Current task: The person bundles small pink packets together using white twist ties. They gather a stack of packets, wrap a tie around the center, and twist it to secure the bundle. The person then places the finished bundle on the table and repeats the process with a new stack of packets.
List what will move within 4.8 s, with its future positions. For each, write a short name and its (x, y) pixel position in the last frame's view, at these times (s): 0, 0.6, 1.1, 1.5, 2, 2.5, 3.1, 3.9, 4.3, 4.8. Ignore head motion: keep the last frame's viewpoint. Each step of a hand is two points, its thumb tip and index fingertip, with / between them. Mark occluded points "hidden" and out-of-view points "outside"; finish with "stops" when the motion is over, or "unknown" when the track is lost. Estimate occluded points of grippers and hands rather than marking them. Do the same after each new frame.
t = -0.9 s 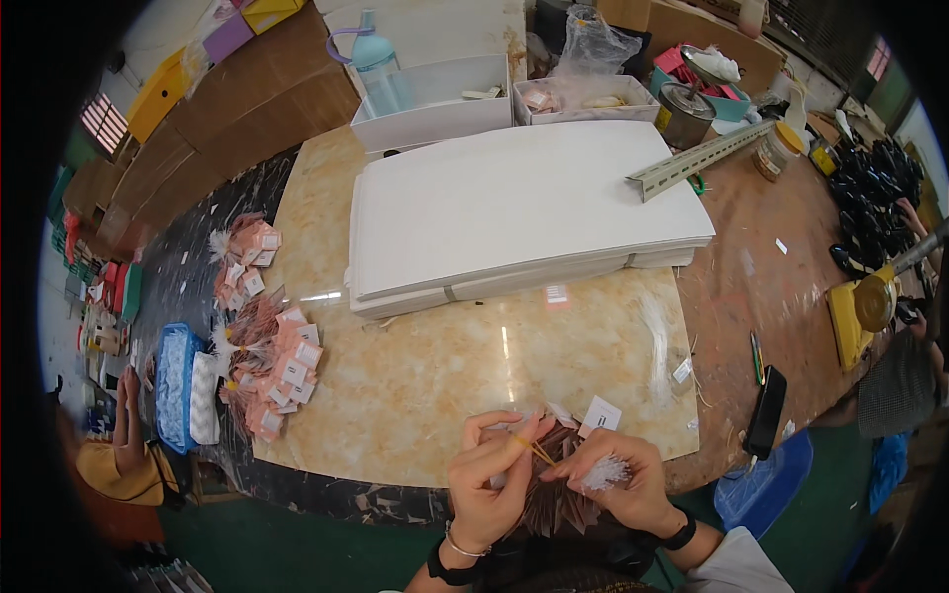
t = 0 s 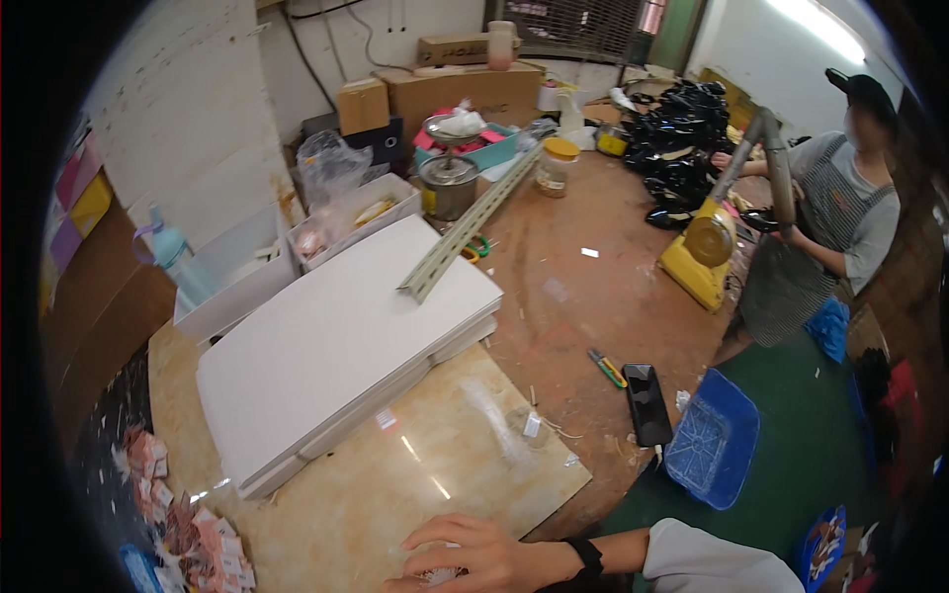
bundle of pink tags with white ties: (440, 575) (431, 536) (442, 579) (445, 566) (410, 555) (415, 563) (424, 577) outside outside (435, 578)
left hand: outside/(456, 584) (423, 589)/(426, 585) outside/(454, 591) (458, 580)/(445, 578) (428, 573)/(421, 567) (436, 579)/(432, 566) (448, 592)/(448, 592) outside/(451, 591) outside/(468, 592) (445, 585)/(440, 572)
right hand: outside (454, 566)/(455, 563) outside (470, 588)/(491, 564) (452, 537)/(425, 515) (440, 564)/(421, 524) (450, 582)/(437, 563) outside/(432, 589) outside/(445, 591) (443, 576)/(440, 573)

